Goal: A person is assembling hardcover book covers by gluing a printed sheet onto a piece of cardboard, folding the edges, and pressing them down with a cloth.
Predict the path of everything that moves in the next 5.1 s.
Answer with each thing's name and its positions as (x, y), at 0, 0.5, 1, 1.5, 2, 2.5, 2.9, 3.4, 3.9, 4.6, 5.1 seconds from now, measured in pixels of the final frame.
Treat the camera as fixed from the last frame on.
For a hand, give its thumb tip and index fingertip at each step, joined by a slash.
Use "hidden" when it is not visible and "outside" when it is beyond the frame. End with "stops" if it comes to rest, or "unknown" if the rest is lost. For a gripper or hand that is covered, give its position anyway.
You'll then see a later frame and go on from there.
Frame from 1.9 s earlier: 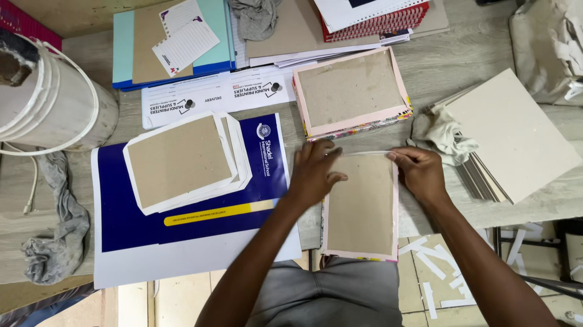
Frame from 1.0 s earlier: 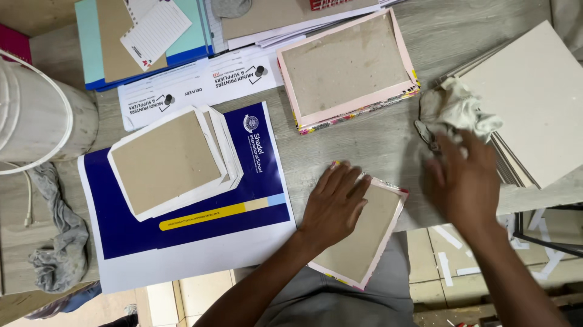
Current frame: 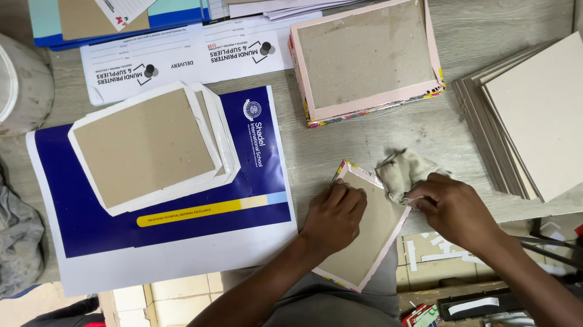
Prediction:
floral hardcover book cover: (358, 226) (359, 229) (363, 242) (385, 238) (326, 60) (353, 29) (344, 23) (372, 60) (361, 84) (389, 128) (379, 121)
stack of floral book covers: (366, 60) (366, 60) (366, 60) (366, 60) (366, 60) (377, 89) (387, 71) (376, 80) (364, 97) (399, 111) (390, 98)
pale crumpled cloth: (405, 174) (401, 171) (473, 170) stops
left hand: (355, 198)/(361, 195) (352, 199)/(361, 198) (347, 206)/(358, 202) (356, 203)/(355, 174) (255, 63)/(257, 61) (298, 51)/(301, 49) (296, 49)/(296, 47) (326, 32)/(316, 34) (328, 52)/(307, 69) (343, 133)/(304, 56) (332, 110)/(299, 68)
right hand: (416, 201)/(412, 203) (403, 200)/(401, 198) (472, 217)/(514, 177) (411, 263)/(392, 256) (453, 44)/(458, 8) (395, 34)/(410, 21) (409, 46)/(422, 38) (442, 23)/(436, 18) (426, 61)/(415, 70) (418, 141)/(468, 65) (404, 143)/(432, 97)

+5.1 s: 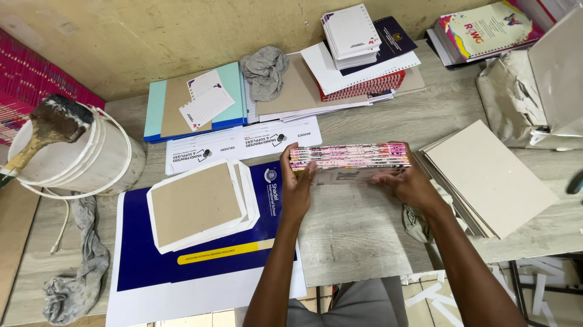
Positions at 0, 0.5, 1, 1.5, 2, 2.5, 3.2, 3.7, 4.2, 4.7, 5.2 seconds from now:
floral hardcover book cover: (350, 174) (358, 170) (351, 172) (342, 174) (348, 178) (349, 179) (355, 131) (345, 133) (338, 141) stops
stack of floral book covers: (350, 157) (354, 152) (351, 155) (342, 156) (346, 159) (347, 164) (354, 139) (345, 145) (337, 156) stops
stack of white-edged cardboard covers: (203, 206) (203, 206) (203, 206) (203, 206) (203, 206) (203, 206) (203, 206) (203, 206) (203, 207) (203, 211) (226, 219)
white-edged cardboard cover: (196, 205) (196, 205) (196, 205) (196, 205) (196, 205) (196, 205) (196, 205) (196, 205) (196, 205) (197, 214) (224, 231)
left hand: (313, 163)/(295, 143) (359, 173)/(337, 140) (351, 181)/(338, 143) (319, 171)/(302, 149) (321, 170)/(285, 132) (326, 181)/(309, 162) (347, 118)/(319, 109) (303, 133)/(288, 119) (169, 213)/(150, 213) (162, 227)/(151, 213) (180, 249)/(161, 222)
right hand: (375, 192)/(390, 161) (376, 185)/(391, 158) (355, 176)/(365, 146) (402, 146)/(388, 128) (402, 152)/(385, 140) (403, 145)/(388, 161) (388, 90)/(388, 108) (349, 140)/(355, 126) (243, 178)/(255, 178) (243, 202)/(238, 191) (267, 221)/(270, 184)

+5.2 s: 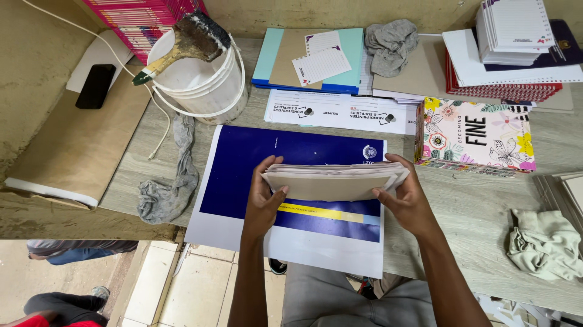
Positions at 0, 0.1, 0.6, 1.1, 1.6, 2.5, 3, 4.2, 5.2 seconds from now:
stack of white-edged cardboard covers: (334, 176) (334, 176) (334, 175) (335, 175) (333, 175) (336, 177) (338, 188) (330, 200) (330, 200)
white-edged cardboard cover: (330, 187) (329, 187) (330, 187) (331, 187) (330, 186) (336, 188) (337, 192) (330, 200) (330, 200)
wide wooden glue brush: (188, 45) (188, 45) (188, 45) (188, 45) (188, 45) (188, 45) (188, 45) (188, 38) (418, 197)
left hand: (290, 189)/(275, 158) (289, 190)/(272, 157) (288, 194)/(269, 160) (292, 193)/(263, 165) (294, 192)/(269, 170) (290, 193)/(268, 171) (288, 190)/(280, 182) (134, 60)/(143, 58) (349, 214)/(351, 182)
right hand: (374, 192)/(387, 156) (372, 191)/(387, 158) (375, 193)/(399, 154) (374, 191)/(401, 155) (386, 187)/(402, 178) (399, 182)/(407, 186) (385, 193)/(385, 180) (397, 202)/(399, 196) (406, 191)/(409, 218)

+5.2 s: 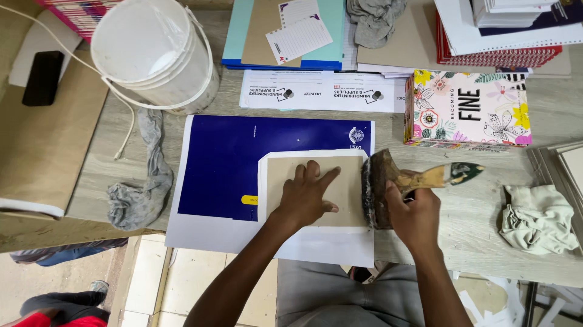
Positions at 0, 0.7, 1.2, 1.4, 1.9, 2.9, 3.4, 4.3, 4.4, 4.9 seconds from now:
wide wooden glue brush: (407, 182) (405, 157) (401, 149) (408, 171) (417, 161) (303, 129) (383, 138) (292, 180) (270, 160) (272, 150)
left hand: (335, 207)/(336, 172) (333, 203)/(334, 170) (337, 207)/(338, 169) (337, 206)/(337, 168) (333, 207)/(334, 178) (332, 208)/(335, 188) (330, 212)/(329, 188) (336, 209)/(336, 190) (331, 213)/(328, 189) (328, 213)/(327, 191)
right hand: (394, 179)/(398, 209) (380, 158)/(391, 185) (383, 148)/(388, 155) (389, 168)/(398, 175) (397, 167)/(397, 158) (299, 144)/(303, 140) (371, 149)/(383, 151) (289, 176)/(275, 161) (275, 164)/(256, 165) (276, 153)/(255, 155)

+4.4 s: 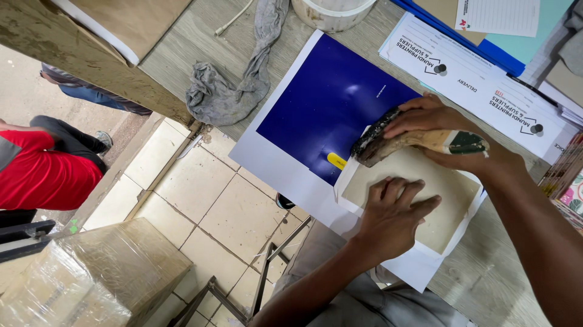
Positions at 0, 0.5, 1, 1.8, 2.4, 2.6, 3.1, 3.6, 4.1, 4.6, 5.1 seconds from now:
wide wooden glue brush: (406, 139) (411, 129) (527, 210) (397, 265) (435, 280) (383, 257) (443, 290) (471, 294) (375, 242) (489, 279) (430, 194)
left hand: (418, 223)/(437, 201) (416, 222)/(434, 202) (423, 214)/(425, 178) (430, 186)/(416, 174) (431, 184)/(404, 187) (433, 186)/(403, 184) (433, 187)/(404, 180) (431, 186)/(417, 181) (437, 186)/(423, 173) (456, 209)/(451, 189) (446, 188)/(439, 184)
right hand: (413, 147)/(388, 135) (411, 134)/(392, 124) (525, 225)/(528, 209) (395, 268)/(395, 243) (438, 281)/(429, 262) (381, 250)/(376, 231) (423, 286)/(436, 262) (463, 294)/(462, 269) (377, 248)/(369, 223) (471, 283)/(483, 276) (437, 219)/(452, 189)

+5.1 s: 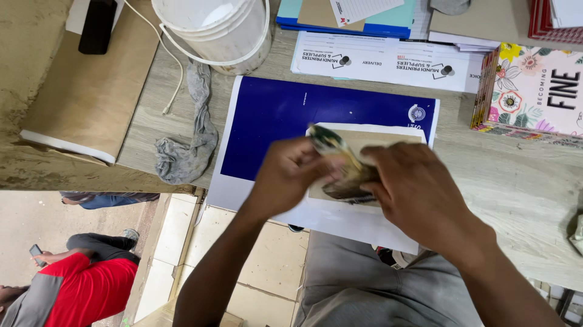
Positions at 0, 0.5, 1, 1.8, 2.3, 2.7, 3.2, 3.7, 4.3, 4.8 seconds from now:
white-edged cardboard cover: (366, 150) (366, 150) (366, 150) (366, 150) (366, 150) (366, 150) (367, 170) (366, 164) (506, 248) (492, 264)
wide wooden glue brush: (344, 169) outside outside outside stops
left hand: (338, 161)/(342, 159) outside outside (377, 220)/(379, 190) (370, 219)/(376, 197) (372, 217)/(368, 214) (375, 212)/(370, 215) (377, 210)/(375, 208) (352, 203)/(360, 184) (484, 226)/(493, 210)
right hand: (363, 187)/(363, 158) (430, 224)/(427, 218) (429, 237)/(423, 231) (430, 232)/(425, 222) (425, 238)/(416, 233) (422, 238)/(414, 234) (425, 237)/(416, 233) (416, 163)/(410, 155) (582, 279)/(576, 249) (550, 296)/(542, 264)

